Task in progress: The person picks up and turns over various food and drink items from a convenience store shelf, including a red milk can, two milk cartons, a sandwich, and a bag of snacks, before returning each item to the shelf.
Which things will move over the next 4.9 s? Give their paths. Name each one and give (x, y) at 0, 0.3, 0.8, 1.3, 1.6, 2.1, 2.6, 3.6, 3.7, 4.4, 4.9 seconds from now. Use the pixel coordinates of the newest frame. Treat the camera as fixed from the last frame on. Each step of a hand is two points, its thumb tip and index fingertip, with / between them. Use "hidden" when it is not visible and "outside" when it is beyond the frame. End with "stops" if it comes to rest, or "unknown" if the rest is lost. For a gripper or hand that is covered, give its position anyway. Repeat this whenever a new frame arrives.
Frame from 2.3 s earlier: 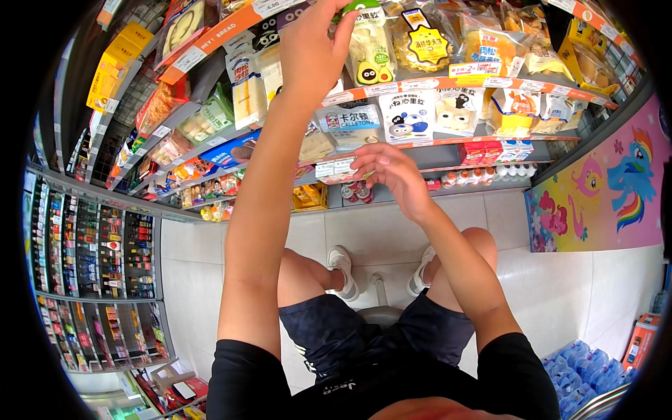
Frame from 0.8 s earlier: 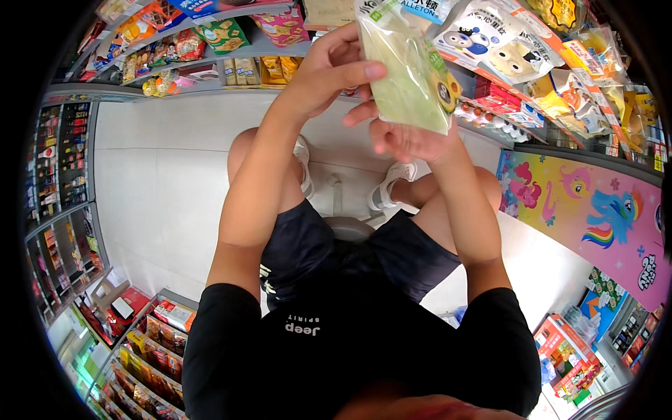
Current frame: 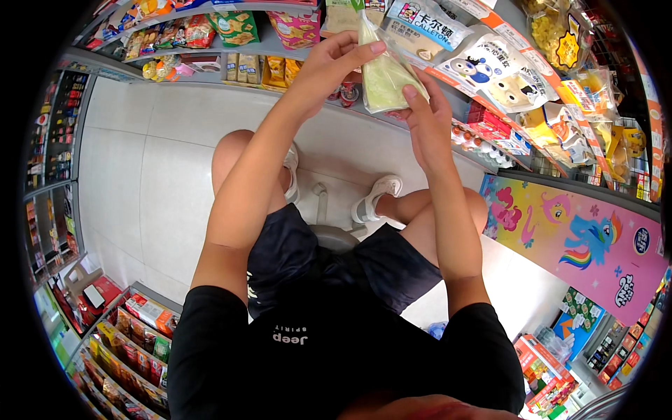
green avocado sandwich pack: (387, 69) (395, 72) (403, 69) (398, 55) (389, 56) (392, 57) (397, 63) (390, 70) stops
left hand: (381, 44)/(380, 46) (382, 45)/(385, 45) (393, 69)/(393, 50) (384, 57)/(398, 53) (387, 60)/(397, 55) (394, 77)/(395, 57) (392, 77)/(395, 60) (391, 58)/(396, 64) (390, 55)/(396, 62) (372, 35)/(392, 50) (366, 33)/(387, 46)
right hand: (403, 85)/(405, 65) (416, 84)/(415, 65) (430, 83)/(424, 65) (450, 81)/(402, 66) (431, 74)/(385, 68) (397, 90)/(396, 68) (384, 110)/(396, 69) (383, 111)/(389, 79) stops

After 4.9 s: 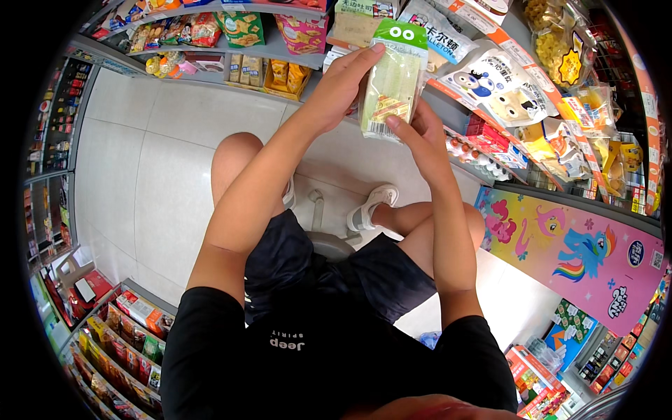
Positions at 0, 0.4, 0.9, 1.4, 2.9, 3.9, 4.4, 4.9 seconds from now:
green avocado sandwich pack: (394, 81) (391, 83) (382, 125) (392, 160) (396, 106) (440, 113) (452, 106) (429, 118)
left hand: (376, 42)/(395, 56) (393, 64)/(400, 65) (386, 108)/(391, 98) (388, 179)/(394, 154) (378, 121)/(386, 99) (407, 134)/(424, 102) (433, 151)/(440, 88) (417, 129)/(438, 108)
right hand: (387, 116)/(392, 91) (384, 118)/(393, 92) (368, 164)/(387, 127) (380, 193)/(388, 166) (397, 139)/(400, 112) (432, 141)/(440, 116) (439, 130)/(457, 111) (470, 134)/(473, 110)

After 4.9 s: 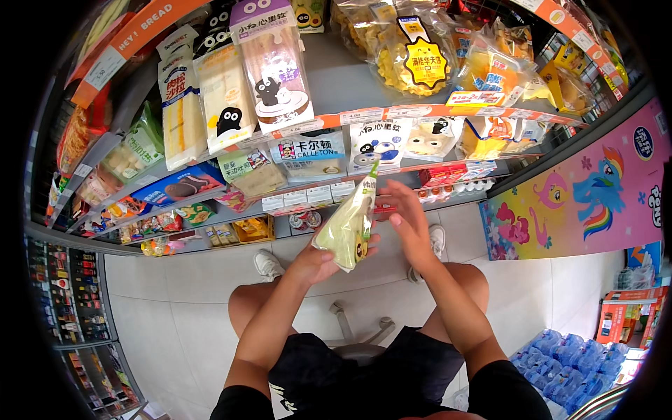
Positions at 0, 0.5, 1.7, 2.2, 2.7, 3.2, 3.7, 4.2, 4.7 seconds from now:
green avocado sandwich pack: (351, 224) (366, 250) (349, 58) (319, 48) (324, 52) stops
clear waffle bag with yellow label: (416, 59) (416, 59) (416, 59) (416, 59) (416, 59) (416, 59) (416, 55) (429, 38) (418, 43)
left hand: (336, 251)/(358, 205) (330, 260)/(379, 235) (349, 246)/(378, 233) (346, 247)/(372, 234) (346, 247)/(371, 235) (349, 248)/(372, 235) (354, 248)/(375, 235) stops
right hand: (389, 217)/(386, 184) (384, 230)/(374, 222) (376, 20)/(383, 36) (332, 15)/(347, 23) outside (423, 65)/(462, 41) (439, 31)/(446, 21) (469, 15)/(461, 8) (462, 3)/(467, 9)

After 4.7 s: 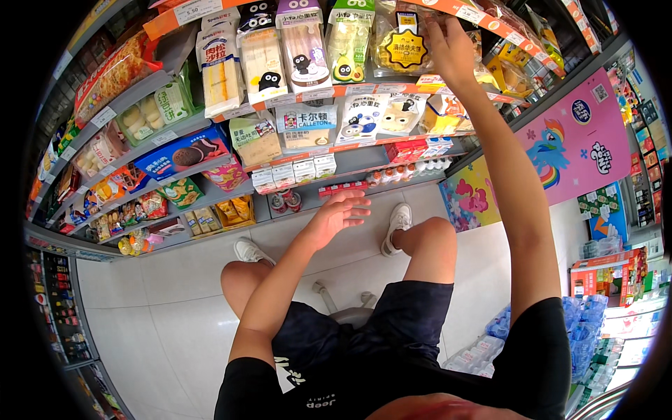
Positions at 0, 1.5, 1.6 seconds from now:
clear waffle bag with yellow label: (403, 43) (410, 73) (408, 74)
right hand: (431, 17)/(433, 20) (446, 38)/(433, 34) (444, 40)/(431, 37)

